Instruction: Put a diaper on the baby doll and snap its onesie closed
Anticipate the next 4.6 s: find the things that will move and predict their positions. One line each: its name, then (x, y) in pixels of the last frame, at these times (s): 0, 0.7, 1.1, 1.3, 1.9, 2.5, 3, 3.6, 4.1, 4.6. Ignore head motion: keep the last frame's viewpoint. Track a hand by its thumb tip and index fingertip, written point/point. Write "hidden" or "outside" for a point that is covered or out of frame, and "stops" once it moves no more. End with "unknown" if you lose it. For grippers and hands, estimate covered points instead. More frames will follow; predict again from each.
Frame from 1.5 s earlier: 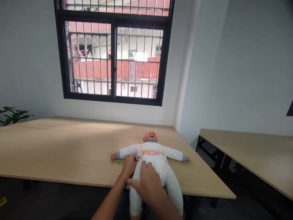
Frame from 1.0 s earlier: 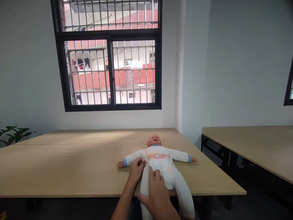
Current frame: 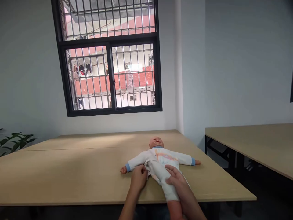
white diaper with orange print: (168, 166) (165, 170) (165, 170) (164, 170) (165, 171) (164, 171) (164, 171) (165, 172) stops
left hand: (147, 170)/(145, 173) (148, 173)/(148, 165) (143, 169)/(144, 168) (147, 172)/(146, 167) (147, 168)/(146, 170) (138, 164)/(138, 167) (137, 164)/(137, 167) (143, 166)/(142, 167) (146, 168)/(145, 170) (141, 166)/(141, 168)
right hand: (169, 181)/(165, 167) (160, 207)/(155, 183) (160, 206)/(155, 184) (161, 206)/(155, 184) (161, 207)/(155, 185) (160, 207)/(155, 185) (159, 208)/(156, 184) (158, 205)/(157, 185) (161, 212)/(158, 208) (161, 205)/(158, 208)

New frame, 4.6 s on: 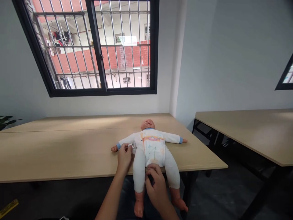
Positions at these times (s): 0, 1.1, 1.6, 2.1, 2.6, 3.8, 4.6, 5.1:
white diaper with orange print: (154, 151) (151, 153) (155, 150) (155, 150) (150, 153) (143, 154) (157, 149) (157, 153)
left hand: (132, 145)/(132, 146) (127, 145)/(126, 144) (126, 140)/(124, 142) unknown
right hand: (149, 176)/(146, 178) (149, 142)/(147, 142) (135, 152)/(134, 151) (140, 145)/(136, 144) (142, 142)/(139, 142) (133, 146)/(133, 143) (133, 156)/(135, 151) (128, 172)/(130, 160)

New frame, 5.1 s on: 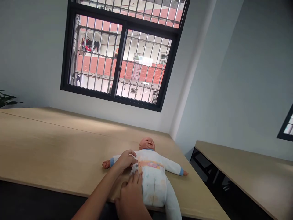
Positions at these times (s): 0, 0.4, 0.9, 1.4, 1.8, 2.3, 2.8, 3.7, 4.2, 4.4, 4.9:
white diaper with orange print: (153, 182) (155, 184) (159, 186) (157, 187) (157, 187) (157, 187) (151, 178) (151, 175) (151, 175) (150, 177) (152, 176)
left hand: (137, 161)/(136, 156) (148, 164)/(145, 158) (148, 168)/(149, 167) (137, 184)/(137, 183) (140, 189)/(138, 179) (144, 172)/(142, 168) (143, 162)/(142, 159) (144, 175)/(146, 170) (145, 158)/(142, 159) (142, 156)/(142, 159) (141, 162)/(143, 158)
right hand: (114, 197)/(120, 181) (124, 203)/(120, 196) (122, 209)/(120, 191) outside (178, 209)/(174, 204) (165, 180)/(164, 177) (155, 170)/(156, 167) (157, 175)/(154, 173) (157, 164)/(158, 166) (159, 164)/(158, 167) (162, 164)/(160, 166)

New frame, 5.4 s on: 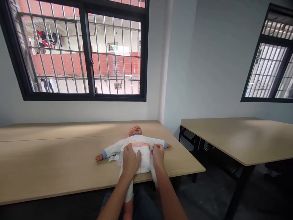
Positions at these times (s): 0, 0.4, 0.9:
left hand: (137, 150)/(132, 143) (136, 152)/(134, 147) (134, 158)/(133, 149)
right hand: (155, 145)/(155, 146) (153, 153)/(152, 152) (153, 154)/(151, 155)

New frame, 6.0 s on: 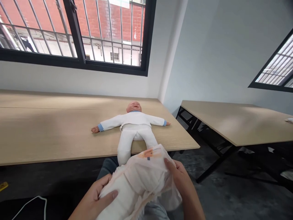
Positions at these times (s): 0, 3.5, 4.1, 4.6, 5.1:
baby doll in white outfit: (136, 126) (136, 126) (137, 125) (138, 123) (135, 116)
white diaper with orange print: (140, 183) hidden hidden (159, 170) (136, 158)
left hand: (118, 189)/(116, 189) (126, 157)/(148, 142) (144, 152)/(154, 143) (143, 122)/(145, 115) (139, 109)/(138, 103)

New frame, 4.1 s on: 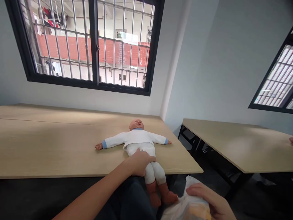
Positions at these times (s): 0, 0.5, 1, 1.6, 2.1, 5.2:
baby doll in white outfit: (139, 143) (140, 142) (138, 135) (136, 134) (135, 134) (135, 140)
white diaper with orange print: hidden (159, 194) (136, 180) (141, 176) (141, 174) (135, 166)
left hand: (145, 173)/(155, 164) (145, 141)/(147, 134) (142, 129)/(141, 123) (140, 127)/(138, 120) (137, 126)/(137, 120) (116, 174)/(124, 165)

